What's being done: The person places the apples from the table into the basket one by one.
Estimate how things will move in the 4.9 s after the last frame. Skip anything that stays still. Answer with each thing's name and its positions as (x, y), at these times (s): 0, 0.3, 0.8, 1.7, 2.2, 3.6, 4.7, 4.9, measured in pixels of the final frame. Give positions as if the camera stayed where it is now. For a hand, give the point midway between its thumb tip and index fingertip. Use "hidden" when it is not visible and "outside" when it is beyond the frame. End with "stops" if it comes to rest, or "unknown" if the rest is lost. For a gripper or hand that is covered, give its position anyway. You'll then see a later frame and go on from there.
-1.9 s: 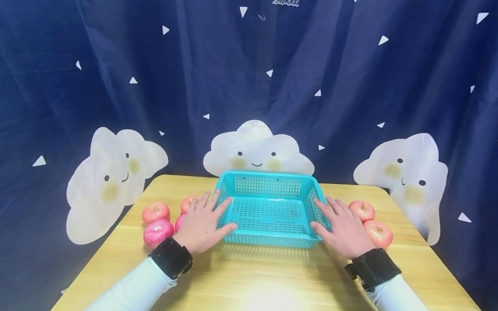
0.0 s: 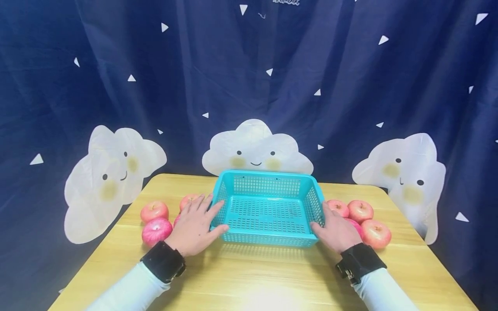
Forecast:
dark pink apple: (186, 225) hidden hidden (189, 227) (190, 227) (195, 209) (224, 190) (232, 190)
left hand: (223, 215) (217, 213) (203, 214) (200, 220) (199, 224) (200, 208) (230, 188) (239, 190)

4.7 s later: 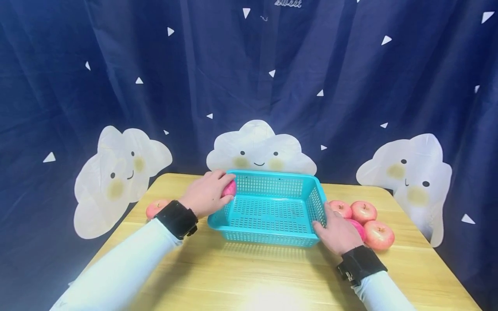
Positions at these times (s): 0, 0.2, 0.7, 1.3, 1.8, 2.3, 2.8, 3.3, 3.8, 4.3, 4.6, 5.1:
dark pink apple: (226, 188) (234, 189) (250, 189) (273, 189) (288, 185) (297, 188) (297, 192) (297, 197) stops
left hand: (232, 187) (241, 189) (259, 190) (281, 190) (296, 186) (304, 189) (304, 193) (305, 197) (304, 199) (303, 197) (302, 194) (299, 193)

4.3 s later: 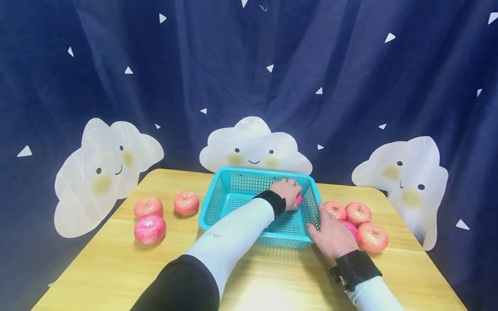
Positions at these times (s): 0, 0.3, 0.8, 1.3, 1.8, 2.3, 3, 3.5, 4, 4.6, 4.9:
left hand: (298, 198) (297, 194) (294, 194) (278, 190) (242, 181) (212, 180) (198, 191) (197, 197) stops

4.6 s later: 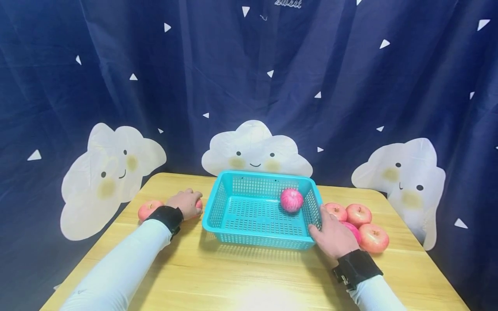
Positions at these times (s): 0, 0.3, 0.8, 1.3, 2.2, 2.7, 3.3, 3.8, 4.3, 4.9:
pale red apple: (191, 206) (191, 204) (194, 194) (197, 184) (230, 182) (257, 194) (279, 208) (289, 215) (294, 225) (296, 227)
left hand: (199, 205) (199, 202) (202, 193) (205, 185) (238, 182) (265, 197) (285, 213) (298, 221) (300, 231) (303, 233)

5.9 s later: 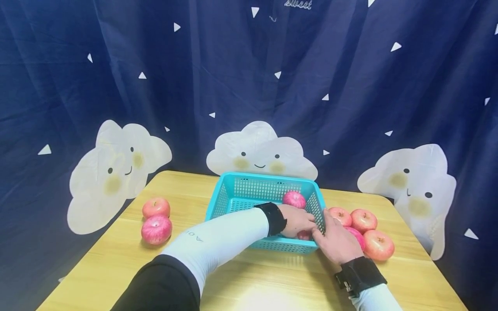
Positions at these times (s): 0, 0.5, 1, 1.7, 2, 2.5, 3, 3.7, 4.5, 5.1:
left hand: (307, 236) (304, 235) (290, 224) (270, 209) (262, 206) (243, 203) (218, 201) (187, 211) (172, 227) (172, 231)

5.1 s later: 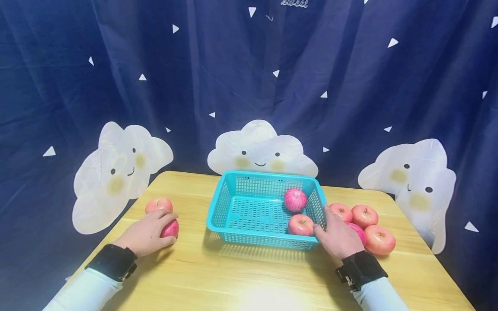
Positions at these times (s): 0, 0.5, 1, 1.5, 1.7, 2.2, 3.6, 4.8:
dark pink apple: (164, 228) (171, 226) (173, 220) (178, 210) (180, 208) (186, 200) (215, 193) (251, 195)
left hand: (174, 229) (179, 228) (181, 221) (186, 211) (187, 209) (193, 200) (222, 194) (259, 198)

